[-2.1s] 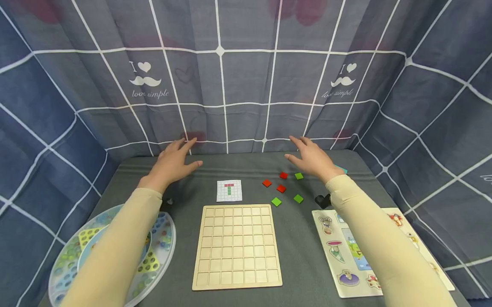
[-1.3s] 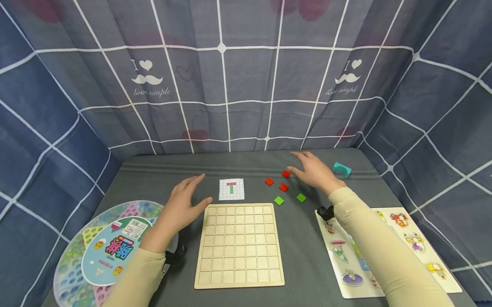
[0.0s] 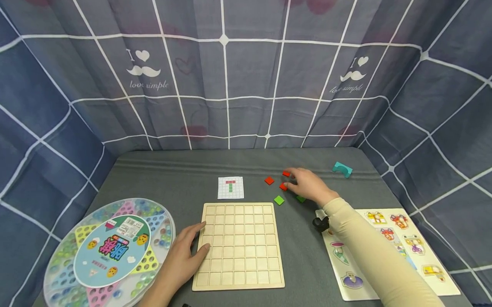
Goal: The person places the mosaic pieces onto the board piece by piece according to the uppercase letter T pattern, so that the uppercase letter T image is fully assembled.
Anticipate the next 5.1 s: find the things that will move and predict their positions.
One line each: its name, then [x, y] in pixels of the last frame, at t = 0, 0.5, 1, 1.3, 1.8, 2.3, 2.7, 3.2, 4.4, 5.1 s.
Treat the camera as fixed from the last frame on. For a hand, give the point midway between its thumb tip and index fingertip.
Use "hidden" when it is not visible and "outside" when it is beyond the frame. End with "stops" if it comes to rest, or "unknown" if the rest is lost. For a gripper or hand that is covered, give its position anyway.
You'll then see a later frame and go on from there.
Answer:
red square mosaic tile: [283, 187] [283, 187] [283, 186] [283, 185] [277, 183] [254, 195] [237, 208] [230, 218] stops
right hand: [284, 179] [282, 183] [283, 184] [284, 185] [277, 185] [254, 198] [237, 212] [229, 222] [238, 205] [262, 186]

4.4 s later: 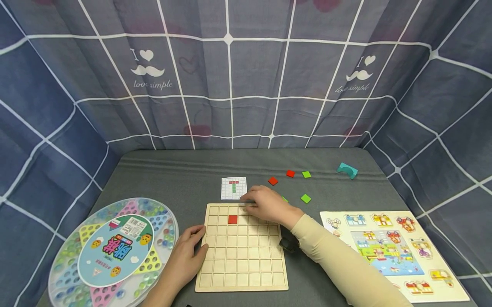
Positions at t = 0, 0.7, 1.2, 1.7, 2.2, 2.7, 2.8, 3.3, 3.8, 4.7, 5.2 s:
red square mosaic tile: [273, 181] [273, 181] [272, 181] [272, 181] [273, 181] [270, 184] [267, 187] [255, 199] [246, 212] [243, 220] [242, 220]
right hand: [241, 206] [266, 186] [271, 182] [270, 182] [273, 182] [270, 186] [267, 189] [255, 201] [247, 214] [243, 220] [256, 202]

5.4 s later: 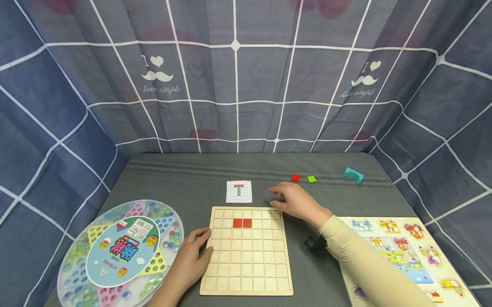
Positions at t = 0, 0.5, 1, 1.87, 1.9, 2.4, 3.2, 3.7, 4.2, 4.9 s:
red square mosaic tile: [295, 178] [295, 177] [295, 177] [294, 177] [294, 177] [294, 179] [273, 200] [262, 214] [258, 221] [257, 223]
right hand: [268, 199] [287, 185] [296, 176] [296, 178] [296, 178] [295, 180] [273, 202] [263, 216] [259, 223] [257, 224]

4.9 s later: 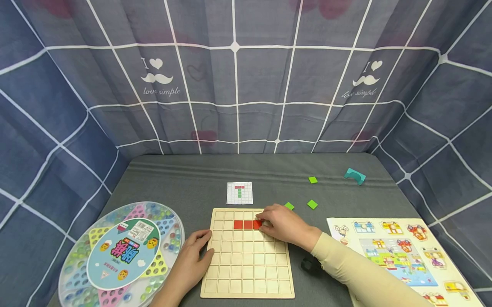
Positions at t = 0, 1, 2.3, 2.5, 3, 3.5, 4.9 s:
green square mosaic tile: [289, 206] [289, 206] [289, 206] [289, 206] [289, 206] [285, 206] [249, 235]
right hand: [257, 225] [257, 223] [286, 206] [287, 206] [289, 207] [285, 209] [248, 236]

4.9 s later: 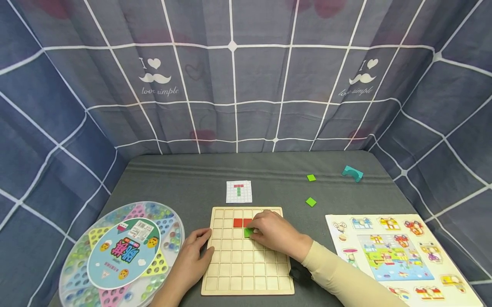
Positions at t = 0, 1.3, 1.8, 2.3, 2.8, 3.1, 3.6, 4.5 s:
green square mosaic tile: [311, 202] [311, 202] [311, 202] [311, 202] [311, 201] [310, 202] [296, 204] [254, 236]
right hand: [248, 234] [282, 210] [305, 201] [310, 201] [311, 203] [311, 204] [296, 206] [256, 238]

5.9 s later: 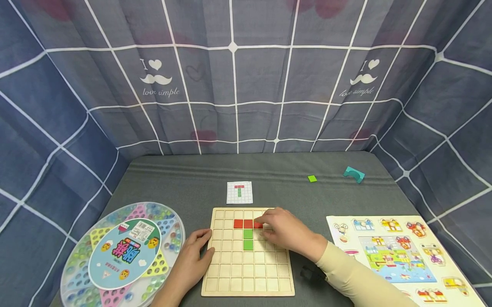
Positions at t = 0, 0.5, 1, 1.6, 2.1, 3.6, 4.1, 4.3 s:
green square mosaic tile: [312, 178] [312, 178] [312, 178] [312, 178] [312, 179] [302, 190] [285, 209] [277, 216]
right hand: [259, 229] [284, 199] [304, 185] [314, 179] [313, 180] [303, 191] [285, 211] [278, 219]

